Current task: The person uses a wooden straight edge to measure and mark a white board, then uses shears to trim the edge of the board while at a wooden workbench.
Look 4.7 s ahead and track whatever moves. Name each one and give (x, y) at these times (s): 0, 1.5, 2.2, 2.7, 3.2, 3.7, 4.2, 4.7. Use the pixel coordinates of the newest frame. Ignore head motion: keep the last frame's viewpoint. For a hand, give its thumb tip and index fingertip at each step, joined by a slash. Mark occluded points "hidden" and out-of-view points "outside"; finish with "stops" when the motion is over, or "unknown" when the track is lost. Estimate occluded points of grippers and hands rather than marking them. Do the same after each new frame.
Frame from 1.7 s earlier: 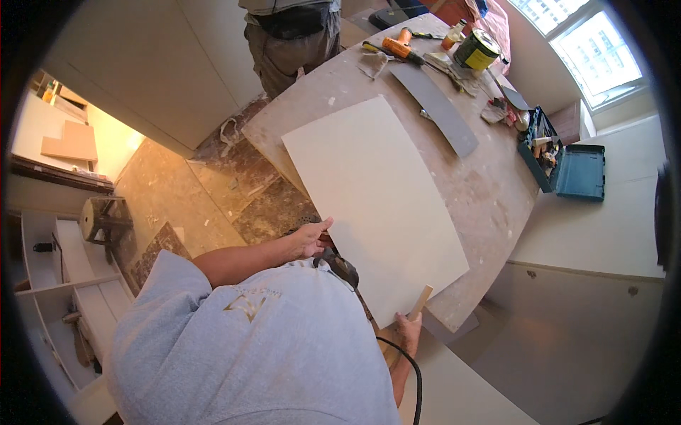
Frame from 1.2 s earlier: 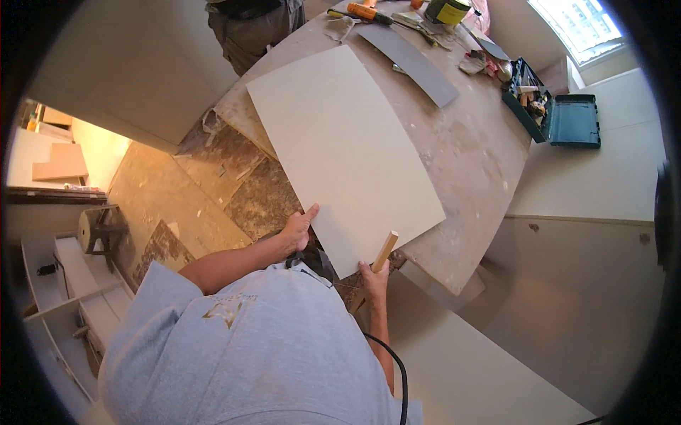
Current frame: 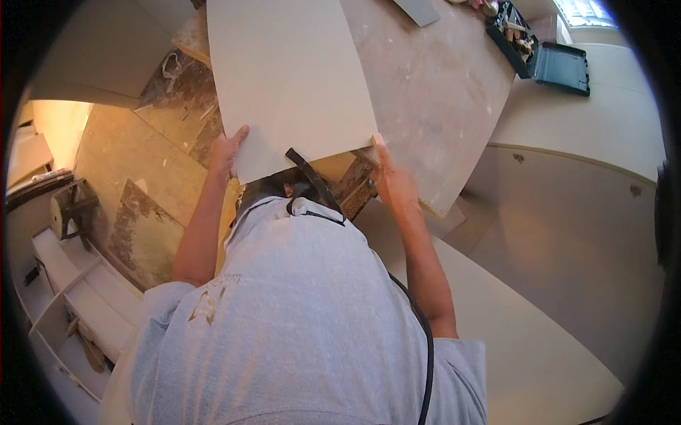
white rectangular board: (293, 80) (285, 46) (287, 60) (287, 63) (280, 45) (279, 54) (278, 46) (281, 59)
long wooden straight edge: (378, 147) outside (401, 141) (406, 130) outside (359, 139) (371, 14) (343, 72)
left hand: (248, 121)/(246, 124) (255, 133)/(250, 138) (255, 132)/(250, 139) (254, 131)/(251, 135) stops
right hand: (381, 166)/(385, 142) outside (362, 84)/(356, 62) (361, 76)/(354, 55) outside (366, 150)/(357, 125) outside (353, 84)/(344, 64)

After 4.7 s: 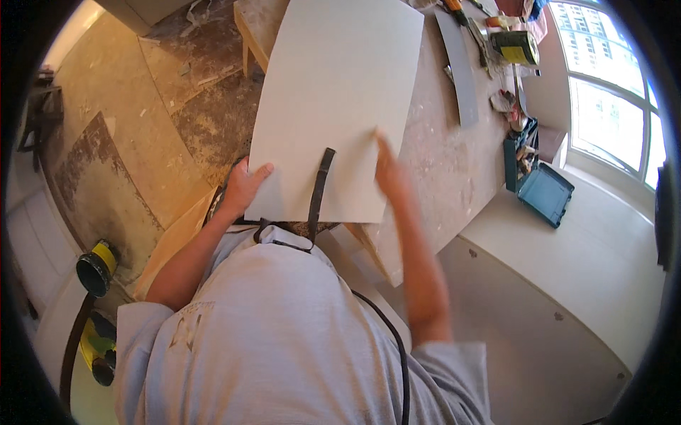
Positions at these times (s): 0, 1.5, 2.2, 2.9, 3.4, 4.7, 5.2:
white rectangular board: (335, 98) (335, 97) (336, 84) (335, 86) (335, 88) (335, 97) (336, 84)
long wooden straight edge: (379, 138) (352, 185) (410, 110) (394, 192) (403, 117) (345, 119) (380, 200)
left hand: (272, 164)/(269, 160) (269, 181)/(265, 178) stops
right hand: (382, 156)/(384, 131) (355, 202)/(358, 175) (384, 38)/(384, 23) (367, 109)/(370, 84) (372, 47)/(374, 28) (349, 139)/(351, 111) (353, 116)/(355, 91)

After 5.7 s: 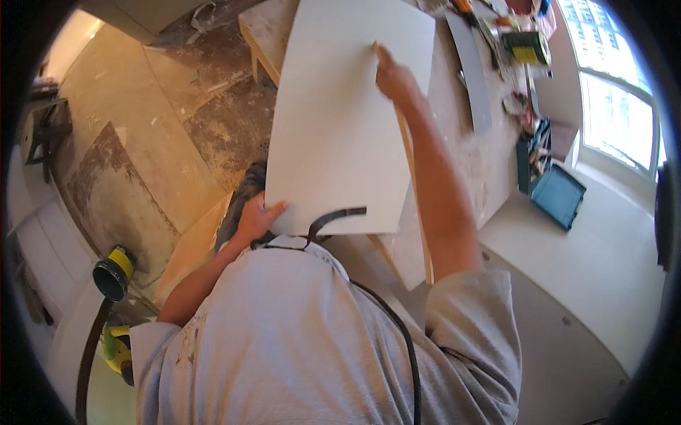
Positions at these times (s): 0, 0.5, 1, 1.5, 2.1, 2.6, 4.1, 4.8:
white rectangular board: (349, 104) (348, 118) (351, 113) (355, 115) (389, 125) (385, 122) (385, 131) (385, 131)
long wooden straight edge: (406, 143) (400, 285) (408, 238) (429, 187) (393, 225) (390, 58) (373, 221) (356, 231)
left hand: (287, 202)/(278, 193) (285, 198)/(281, 194) (285, 199)/(278, 195) (296, 198)/(292, 198) (349, 212)/(342, 213) (341, 222)/(330, 223) (319, 245)/(318, 237) (322, 250)/(326, 222)
right hand: (382, 66)/(382, 46) (384, 212)/(387, 187) (394, 155)/(399, 130) (416, 132)/(417, 113) (395, 240)/(399, 220) (400, 70)/(392, 51) (378, 235)/(377, 210) (360, 242)/(358, 217)

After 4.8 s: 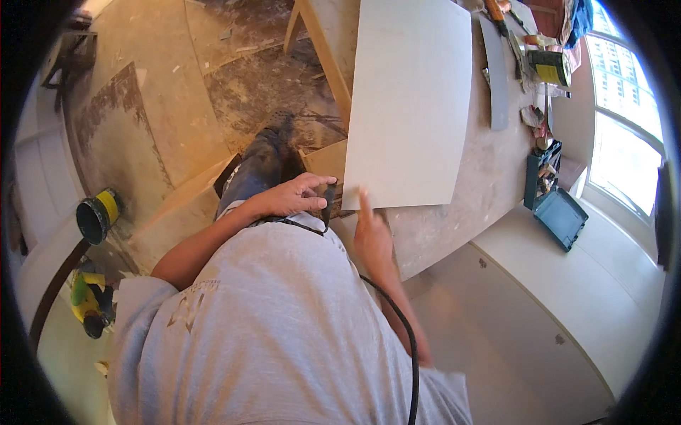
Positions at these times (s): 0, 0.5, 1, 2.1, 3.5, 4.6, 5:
white rectangular board: (410, 101) (409, 92) (407, 100) (407, 108) (406, 115) (406, 71) (409, 74)
long wooden straight edge: (363, 193) (411, 134) (359, 182) (362, 138) (400, 150) (411, 56) (374, 32)
left hand: (325, 201)/(334, 176) (344, 152)/(349, 148) (338, 143)/(350, 150) (335, 178)/(341, 180) (348, 194)/(345, 188) (360, 137)/(350, 136) (358, 137)/(348, 135)
right hand: (365, 208)/(368, 178) (383, 61)/(383, 40) (360, 201)/(364, 174) (365, 167)/(369, 139) (394, 176)/(404, 153) outside (377, 49)/(377, 28)

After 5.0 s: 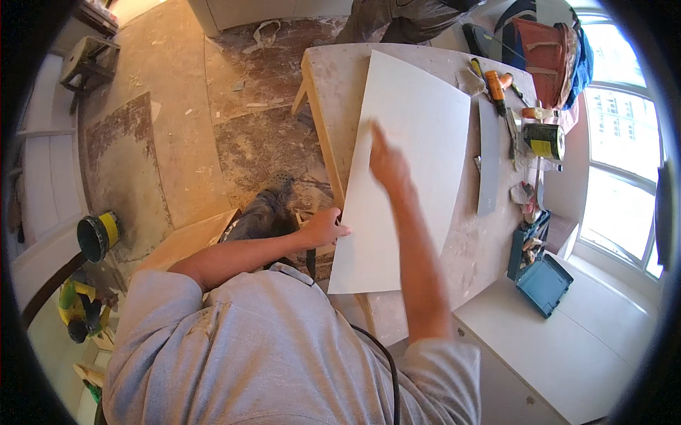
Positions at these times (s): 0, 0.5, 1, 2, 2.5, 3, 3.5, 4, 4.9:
long wooden straight edge: (373, 125) (374, 112) (384, 93) (416, 207) (409, 150) (420, 121) (420, 143) (423, 115) (439, 88)
left hand: (349, 229)/(340, 225) (347, 228)/(341, 226) (347, 227)/(341, 226) (346, 226)/(336, 224) (369, 161)/(381, 127) (372, 155)/(385, 128) (370, 165)/(388, 131) (365, 176)/(387, 130) (368, 170)/(389, 131)
right hand: (375, 144)/(377, 120) (376, 129)/(378, 107) (385, 110)/(388, 89) (405, 136)/(408, 114) (410, 164)/(412, 143) (423, 138)/(422, 118) (427, 158)/(424, 140) (427, 132)/(426, 114) (441, 97)/(438, 82)

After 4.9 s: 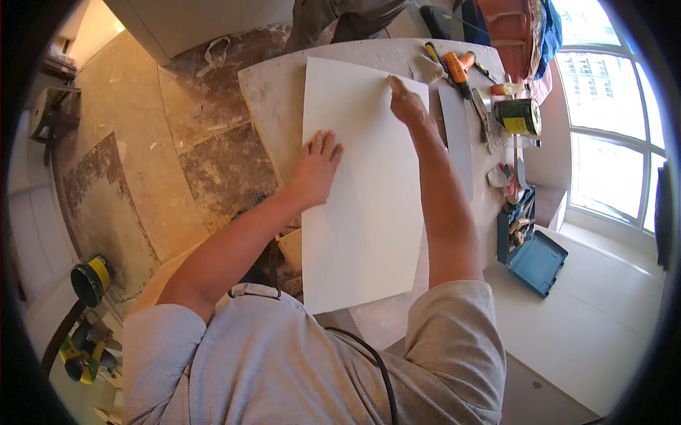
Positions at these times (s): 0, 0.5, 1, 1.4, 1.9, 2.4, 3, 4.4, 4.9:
long wooden straight edge: (392, 82) (389, 236) (401, 101) (392, 260) (416, 89) (395, 271) (422, 90) (386, 245) (396, 90)
left hand: (324, 187)/(339, 142) (324, 197)/(340, 141) stops
right hand: (395, 92)/(390, 76) (390, 245)/(391, 224) (405, 111)/(402, 96) (392, 268)/(397, 248) (420, 97)/(414, 84) (397, 280)/(399, 260) (428, 100)/(420, 87) (390, 256)/(390, 235) (401, 102)/(397, 86)

